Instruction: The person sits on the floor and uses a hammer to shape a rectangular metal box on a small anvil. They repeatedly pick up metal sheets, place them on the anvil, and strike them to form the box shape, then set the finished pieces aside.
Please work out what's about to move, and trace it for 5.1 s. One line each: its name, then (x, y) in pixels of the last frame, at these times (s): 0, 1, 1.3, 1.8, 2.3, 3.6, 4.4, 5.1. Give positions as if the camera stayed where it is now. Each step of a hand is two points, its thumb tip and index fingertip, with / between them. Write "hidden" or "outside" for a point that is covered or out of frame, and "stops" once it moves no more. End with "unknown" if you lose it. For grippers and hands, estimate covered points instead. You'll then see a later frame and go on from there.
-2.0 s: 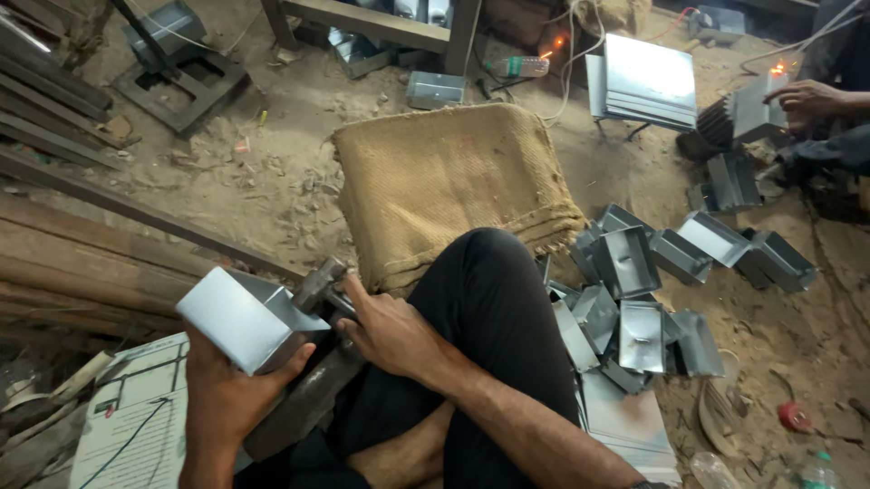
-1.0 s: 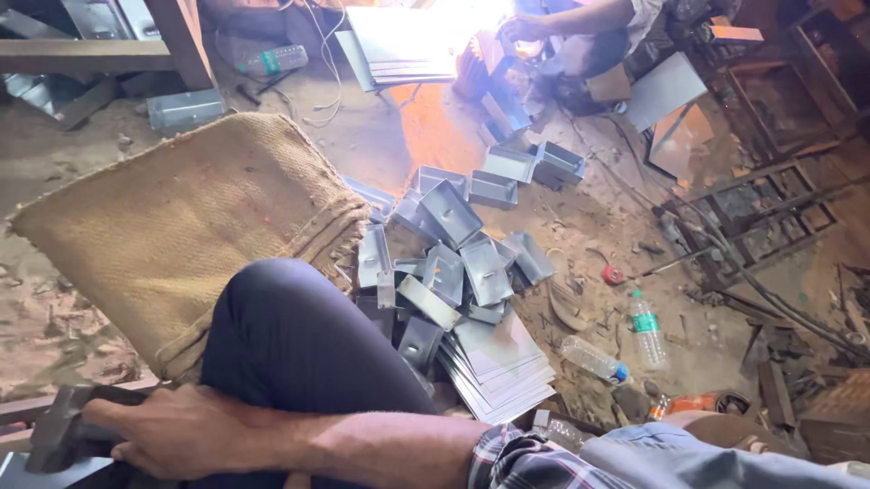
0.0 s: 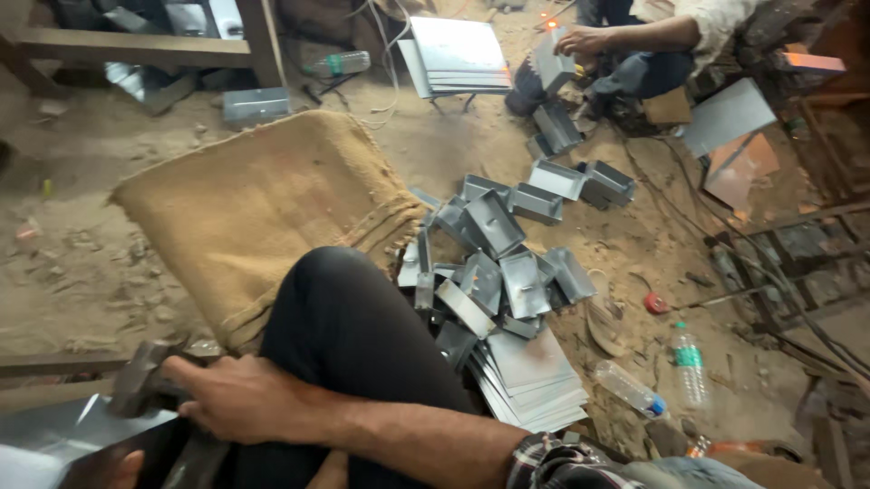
rectangular sheet-metal box: (75, 446) (55, 468) (57, 460) (56, 448) outside outside outside (34, 475)
hammer: (160, 383) (173, 388) (177, 384) (185, 374) (204, 373) (208, 375) outside (19, 448)
left hand: (183, 424)/(127, 406) (158, 456)/(74, 437) (157, 454)/(31, 439) (158, 449)/(36, 439) outside outside outside outside
right hand: (180, 415)/(175, 374) (197, 414)/(182, 362) (198, 411)/(183, 356) (199, 398)/(189, 355) (222, 395)/(202, 334) (228, 400)/(213, 352) outside (86, 457)/outside

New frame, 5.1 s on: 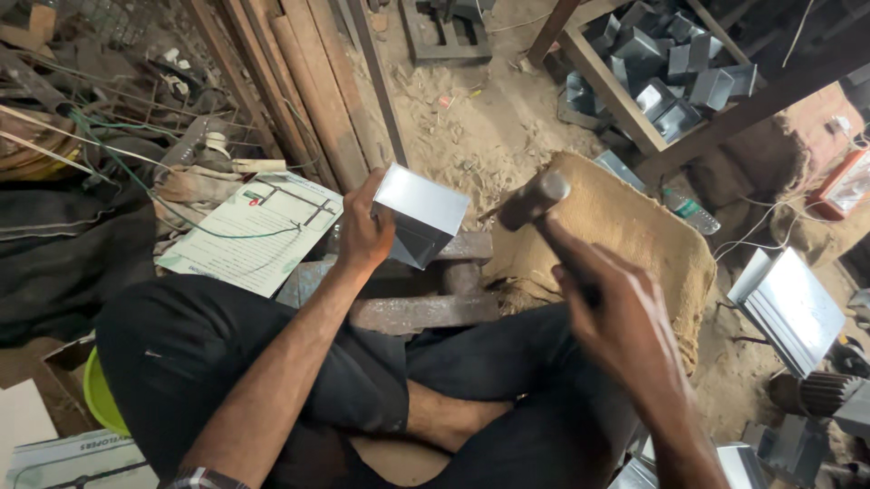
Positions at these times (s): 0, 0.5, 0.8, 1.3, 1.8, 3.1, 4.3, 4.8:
rectangular sheet-metal box: (420, 215) (422, 214) (424, 217) (424, 216) (414, 217) (393, 248) (419, 201) (425, 213)
hammer: (556, 238) (535, 235) (563, 229) (529, 231) (528, 298) (529, 261) (553, 272) (574, 206)
left hand: (382, 199)/(388, 170) (384, 201)/(387, 167) (384, 201)/(392, 167) (390, 202)/(396, 172) (385, 195)/(375, 169) (383, 211)/(382, 211) (380, 185)/(384, 157) (387, 197)/(390, 166)
right hand: (557, 274)/(550, 214) (534, 272)/(531, 208) (566, 260)/(560, 204) (531, 264)/(539, 204) (518, 316)/(533, 279) (525, 299)/(527, 248) (553, 312)/(566, 261) (565, 253)/(566, 202)

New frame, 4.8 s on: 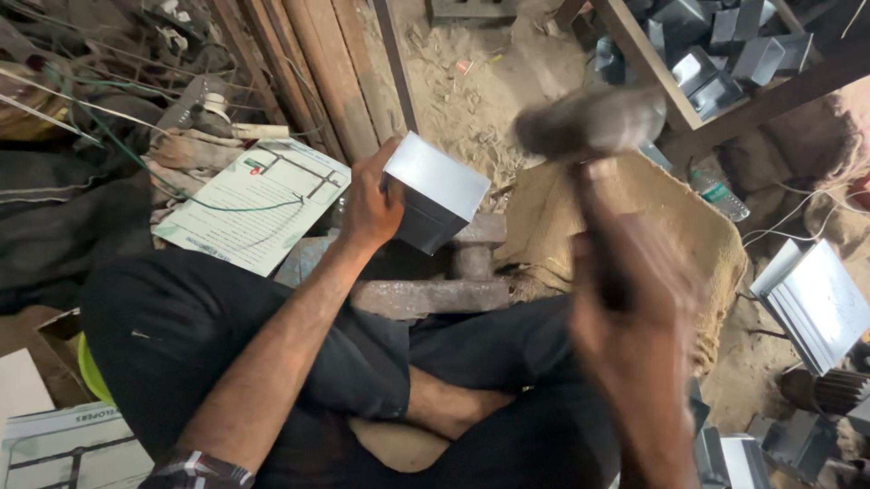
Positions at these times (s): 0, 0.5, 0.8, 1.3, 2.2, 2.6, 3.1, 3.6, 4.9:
rectangular sheet-metal box: (434, 192) (430, 194) (429, 198) (430, 194) (440, 192) (439, 194) (433, 196) (433, 194) (448, 206)
hammer: (595, 190) (589, 201) (562, 212) (529, 217) (552, 235) (573, 242) (520, 237) (625, 241) (498, 223)
left hand: (394, 173)/(398, 140) (390, 178)/(396, 143) (391, 179)/(397, 143) (392, 176)/(400, 143) (398, 180)/(405, 143) (397, 184)/(407, 145) (398, 182)/(407, 144) (397, 176)/(405, 142) (411, 195)/(424, 156)
right hand: (582, 242)/(587, 185) (563, 246)/(575, 188) (556, 249)/(568, 191) (538, 270)/(537, 200) (544, 285)/(558, 221) (560, 275)/(589, 216) (524, 285)/(531, 223) (600, 275)/(648, 214) (501, 271)/(502, 204)

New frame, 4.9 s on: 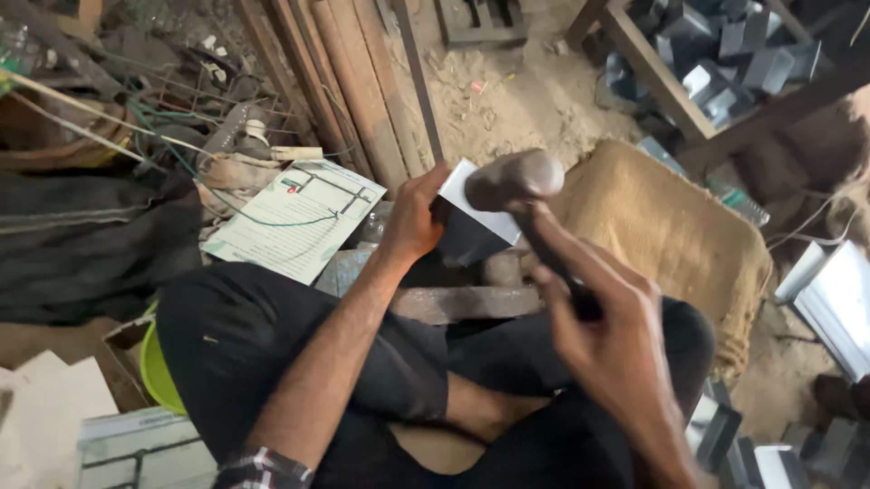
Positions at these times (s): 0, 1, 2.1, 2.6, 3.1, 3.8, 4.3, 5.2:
hammer: (537, 228) (600, 286) (581, 287) (578, 286) (551, 268) (602, 264) (593, 249) (563, 273)
left hand: (438, 204)/(451, 166) (491, 216)/(501, 204) (489, 216)/(498, 204) (487, 212)/(495, 201) (483, 212)/(492, 206) (487, 204)/(487, 200) stops
right hand: (540, 274)/(541, 211) (596, 313)/(612, 268) (568, 308)/(587, 274) (567, 308)/(587, 274) (549, 297)/(566, 253) (589, 291)/(612, 245) (584, 286)/(597, 235) (556, 300)/(569, 251)

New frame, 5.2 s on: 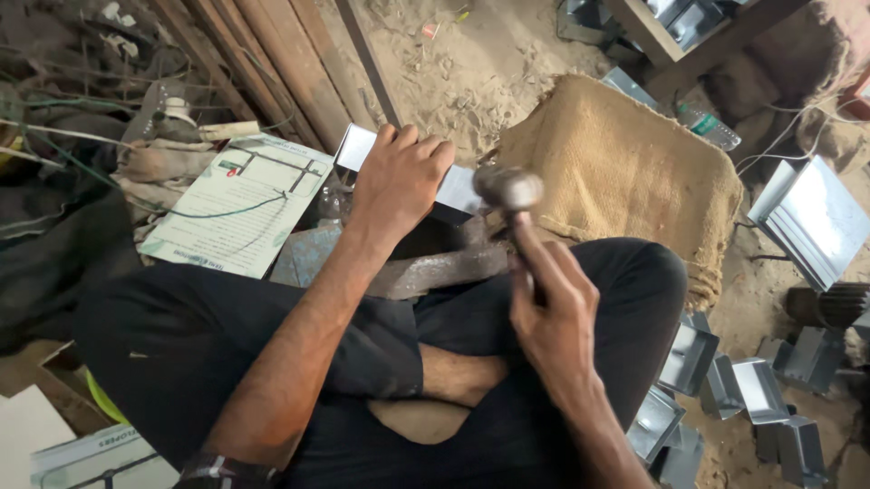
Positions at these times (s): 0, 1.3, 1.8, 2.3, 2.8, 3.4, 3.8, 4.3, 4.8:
rectangular sheet-metal box: (411, 174) (420, 164) (361, 180) (334, 200) (348, 198) (345, 149) (382, 183) stops
hammer: (519, 230) (531, 246) (526, 244) (518, 241) (483, 230) (510, 246) (504, 248) (487, 230) (517, 238)
left hand: (437, 163)/(438, 161) (400, 159)/(384, 140) (379, 173)/(384, 145) (349, 213)/(345, 184) (389, 178)/(393, 172) (377, 133)/(376, 132) (412, 166)/(416, 146) (408, 162)/(408, 147) (409, 162)/(407, 148)
right hand: (517, 259)/(522, 205) (518, 264)/(539, 234) (514, 262)/(534, 231) (509, 266)/(525, 226) (480, 260)/(483, 215) (506, 279)/(515, 229) (502, 282)/(518, 231) (483, 268)/(498, 217) (501, 272)/(524, 224)

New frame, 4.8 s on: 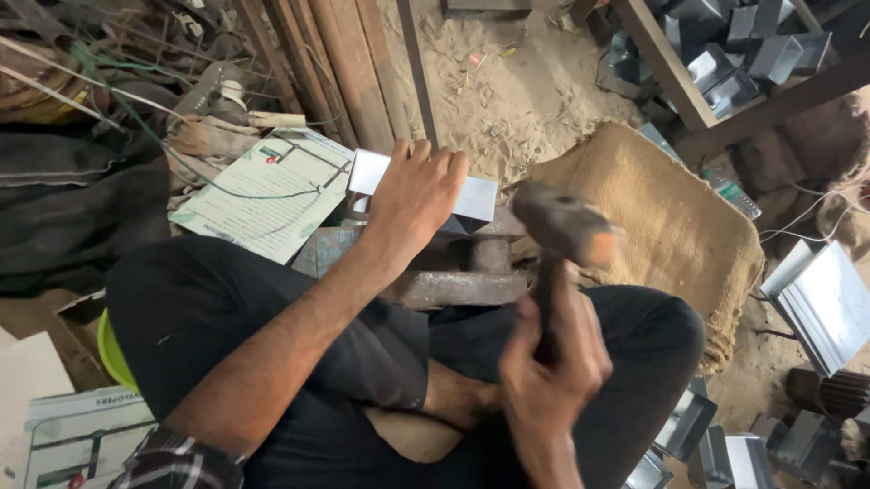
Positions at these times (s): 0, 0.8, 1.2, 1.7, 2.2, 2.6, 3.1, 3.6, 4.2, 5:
rectangular sheet-metal box: (423, 190) (424, 193) (420, 238) (430, 270) (467, 173) (473, 155) (470, 155) (469, 157) (476, 154) (433, 182)
hammer: (553, 269) (587, 282) (583, 283) (593, 290) (585, 283) (569, 255) (526, 231) (573, 211) (596, 216) (545, 282)
left hand: (452, 176)/(453, 163) (449, 230)/(476, 176) (438, 285)/(463, 235) (446, 312)/(476, 225) (494, 235)/(445, 94) (512, 201)/(426, 89) (507, 207)/(426, 87) (501, 202)/(429, 90) (502, 210)/(443, 93) (467, 189)/(413, 104)
right hand: (531, 299)/(564, 256) (564, 312)/(605, 274) (562, 308)/(597, 274) (575, 311)/(609, 281) (567, 308)/(598, 275) (562, 294)/(586, 240) (536, 287)/(539, 216) (569, 262)/(575, 205) (585, 257)/(610, 207) (533, 305)/(556, 266)

